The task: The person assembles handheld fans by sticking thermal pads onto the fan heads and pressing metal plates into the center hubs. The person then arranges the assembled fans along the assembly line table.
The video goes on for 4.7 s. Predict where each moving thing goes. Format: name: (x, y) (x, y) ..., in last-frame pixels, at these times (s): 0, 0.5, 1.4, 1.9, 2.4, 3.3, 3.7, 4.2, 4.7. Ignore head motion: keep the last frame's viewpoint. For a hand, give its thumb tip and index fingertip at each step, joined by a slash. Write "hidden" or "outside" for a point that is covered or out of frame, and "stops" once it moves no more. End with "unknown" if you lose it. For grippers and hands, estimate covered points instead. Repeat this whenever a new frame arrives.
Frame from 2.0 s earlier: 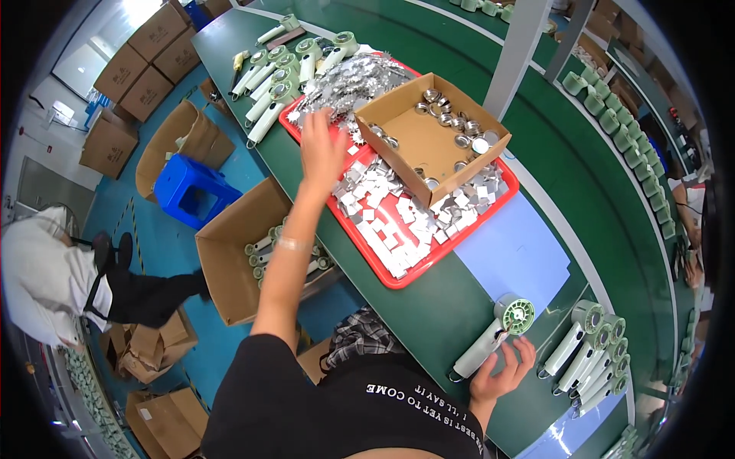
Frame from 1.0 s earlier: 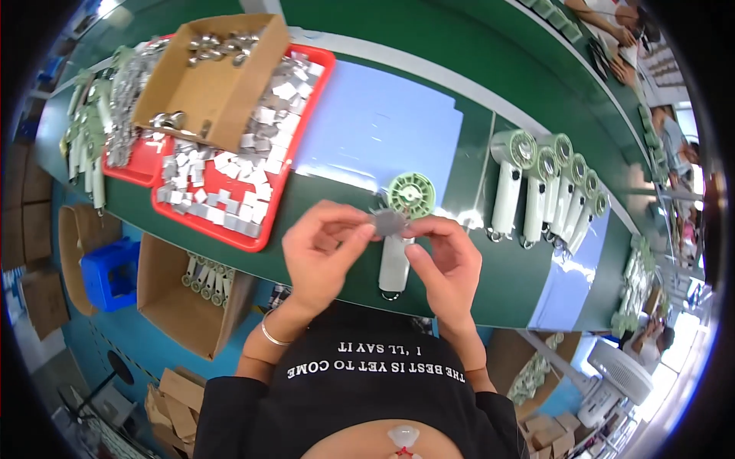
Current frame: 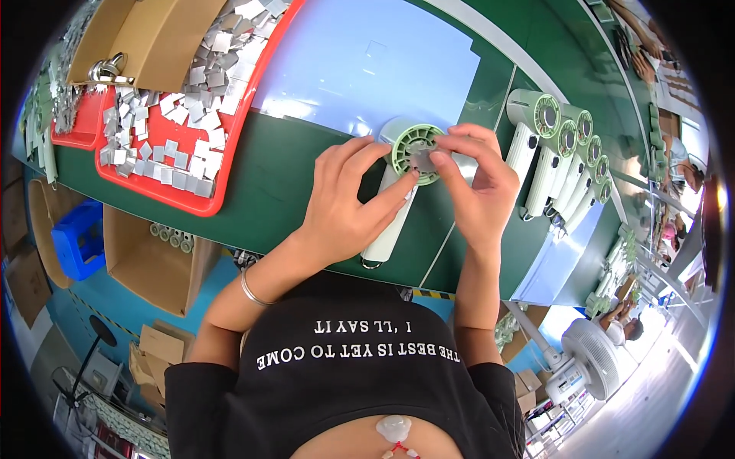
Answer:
pale green handheld fan: (400, 190) (405, 195) (408, 197) (408, 198) (408, 201) (402, 205) (389, 203) stops
round notched metal plate: (424, 158) (422, 159) (421, 162) (423, 160) (425, 161) (404, 164) stops
left hand: (393, 197)/(409, 174) (391, 193)/(412, 177) (395, 192)/(414, 180) (398, 194)/(414, 181) (397, 195)/(413, 173) (402, 200)/(420, 132) stops
right hand: (432, 159)/(436, 143) (434, 158)/(436, 138) (423, 158)/(424, 142) (420, 157)/(433, 126) (419, 159)/(429, 127) (428, 159)/(447, 125) (476, 90)/(487, 78) (483, 61)/(487, 62) (480, 60)/(487, 62)

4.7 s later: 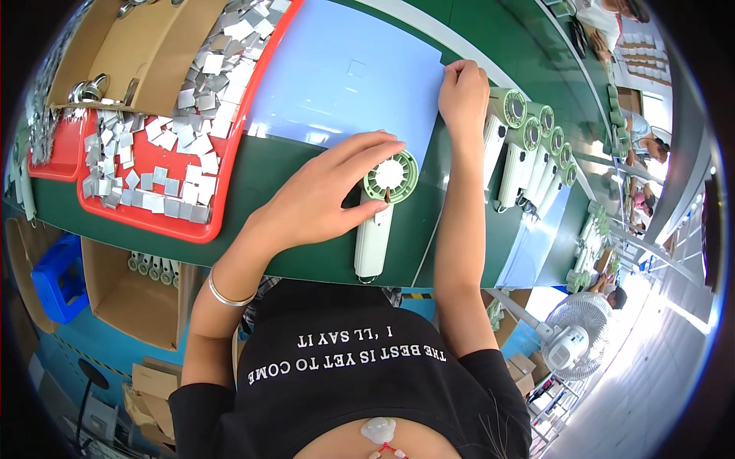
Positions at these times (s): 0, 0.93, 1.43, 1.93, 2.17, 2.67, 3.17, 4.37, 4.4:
blue square thermal pad: (446, 69) (423, 161) (382, 179) (389, 174) stops
left hand: (376, 207)/(401, 146) (378, 209)/(400, 143) (377, 209)/(400, 144) (376, 209)/(400, 143) (376, 208)/(399, 143) (376, 206)/(402, 142) (199, 169)/(192, 144) (367, 212)/(359, 184) (365, 205)/(359, 170)
right hand: (446, 68)/(452, 69) (429, 165)/(452, 154) (391, 185)/(415, 182) (400, 178)/(422, 182) (400, 178)/(421, 182) (419, 198)/(431, 188) (446, 208)/(450, 205) (393, 216)/(402, 202) (399, 209)/(407, 195)

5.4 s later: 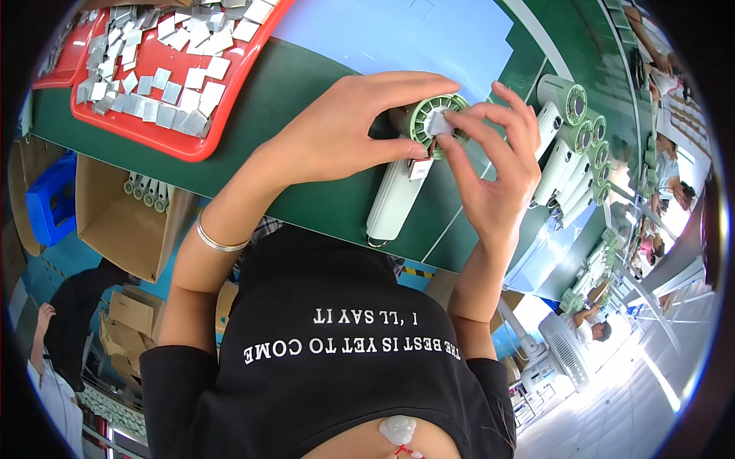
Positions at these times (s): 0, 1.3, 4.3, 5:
blue square thermal pad: hidden (502, 51) (443, 127) (443, 124)
right hand: (451, 137)/(453, 117) (514, 54)/(514, 54) (457, 129)/(484, 139) (449, 133)/(468, 127)

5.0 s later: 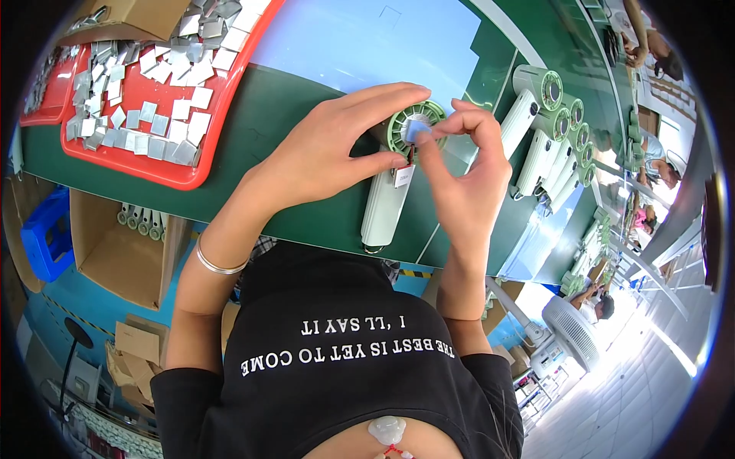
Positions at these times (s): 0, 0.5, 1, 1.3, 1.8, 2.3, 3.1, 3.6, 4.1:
left hand: (395, 164)/(425, 93) (391, 160)/(422, 93) (384, 151)/(409, 100) (386, 185)/(380, 172) (384, 172)/(387, 156) (391, 157)/(401, 133) (395, 163)/(405, 104) (393, 162)/(405, 108) (396, 172)/(401, 118)
right hand: (425, 138)/(442, 130) (409, 191)/(419, 171) (407, 180)/(412, 173) (403, 183)/(409, 175) (399, 169)/(413, 149) (407, 159)/(423, 145) (410, 154)/(425, 134) (406, 151)/(423, 133) (400, 153)/(421, 147)

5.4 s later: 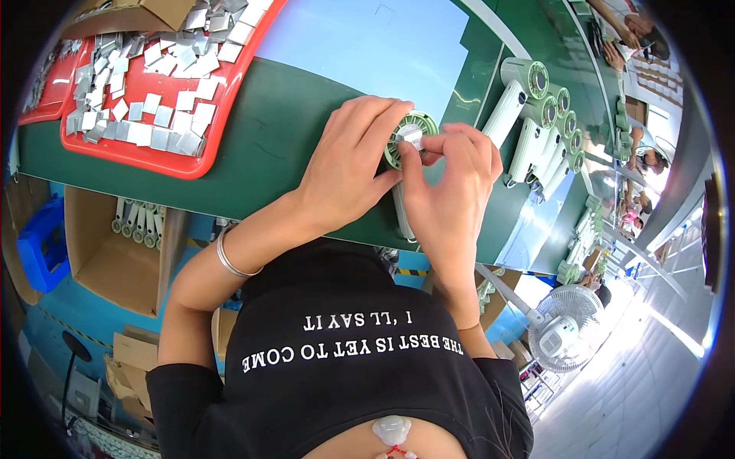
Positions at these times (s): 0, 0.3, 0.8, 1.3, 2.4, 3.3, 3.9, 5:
pale green handheld fan: (404, 176) (404, 178) (388, 166) stops
blue square thermal pad: hidden hidden (459, 56) (457, 55) (438, 118) (403, 129) stops
left hand: (395, 163)/(413, 106) (394, 163)/(410, 104) (380, 161)/(398, 88) (380, 160)/(402, 90) (381, 161)/(406, 90) (386, 163)/(408, 91) (385, 163)/(409, 92) (388, 156)/(402, 93)
right hand: (407, 149)/(424, 145) (411, 148)/(429, 142) (467, 55)/(474, 52) (464, 51)/(469, 55) (441, 121)/(469, 113) (417, 130)/(439, 130) (415, 130)/(433, 120) (396, 132)/(421, 137)

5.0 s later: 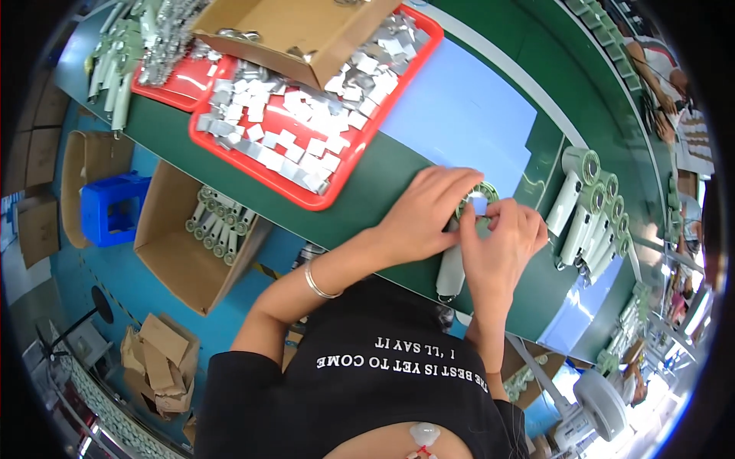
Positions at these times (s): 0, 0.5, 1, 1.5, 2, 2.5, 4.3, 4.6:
pale green handheld fan: (461, 238) (460, 235) (460, 235) (460, 235) (460, 235) (460, 238) (446, 224) (532, 259)
round shiny metal cap: hidden hidden hidden (373, 93) (463, 253) (479, 209) (448, 195) (544, 235)
left hand: (461, 227)/(478, 177) (353, 100)/(351, 58) (284, 56)/(271, 49) (373, 123)/(381, 79) (454, 258)/(457, 196) (466, 234)/(471, 173) (434, 193)/(441, 152) (381, 237)/(390, 207)
right hand: (470, 208)/(488, 214) (474, 216)/(503, 203) (489, 248)/(511, 235) (488, 255)/(508, 240) (459, 261)/(477, 241) (471, 220)/(485, 197) (438, 243)/(481, 214) (516, 273)/(548, 259)

